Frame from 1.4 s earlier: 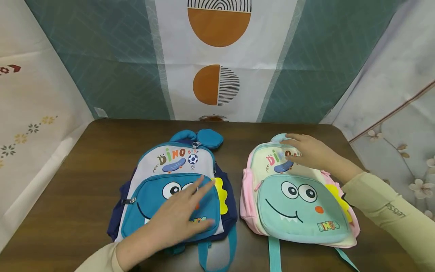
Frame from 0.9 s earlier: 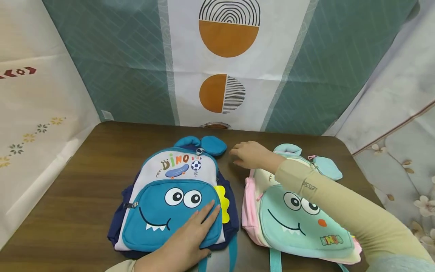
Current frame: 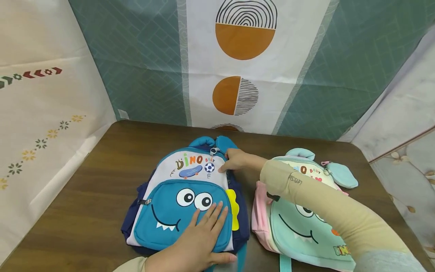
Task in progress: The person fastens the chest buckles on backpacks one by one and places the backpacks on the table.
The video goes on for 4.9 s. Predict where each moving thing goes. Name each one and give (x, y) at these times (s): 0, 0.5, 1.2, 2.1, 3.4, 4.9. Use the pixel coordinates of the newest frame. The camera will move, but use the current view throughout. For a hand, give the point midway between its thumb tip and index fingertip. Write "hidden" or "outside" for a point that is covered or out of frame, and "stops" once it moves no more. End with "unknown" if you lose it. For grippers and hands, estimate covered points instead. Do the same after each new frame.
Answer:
blue dinosaur backpack: (186, 202) (187, 197) (179, 203) (164, 200) (195, 204) (195, 200)
left hand: (230, 230) (219, 182) (203, 202) (104, 192) (126, 181) (164, 167)
right hand: (219, 165) (217, 152) (184, 190) (204, 169) (237, 173) (231, 178)

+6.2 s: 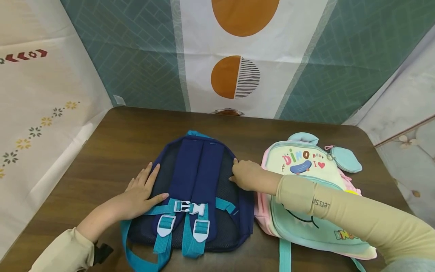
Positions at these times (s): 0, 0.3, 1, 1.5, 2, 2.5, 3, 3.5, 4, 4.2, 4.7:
left hand: (163, 178) (185, 197) (181, 210) (179, 209) (179, 209) (174, 204) (175, 204) (179, 203) (180, 204) (180, 206) (184, 205)
right hand: (229, 170) (221, 177) (197, 215) (191, 208) (185, 208) (183, 203) (184, 205) (189, 205) stops

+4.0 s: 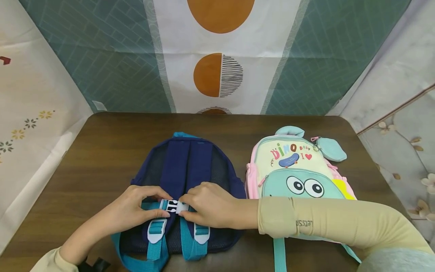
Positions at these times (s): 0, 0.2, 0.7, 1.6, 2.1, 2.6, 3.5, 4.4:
pink and mint dinosaur backpack: (299, 187) (299, 187) (299, 187) (299, 187) (299, 187) (299, 187) (299, 187) (353, 181)
left hand: (169, 210) (169, 211) (174, 209) (172, 203) (171, 203) (185, 193) (253, 164) (266, 169)
right hand: (177, 210) (177, 209) (177, 209) (181, 203) (176, 202) (210, 208) (279, 223) unknown

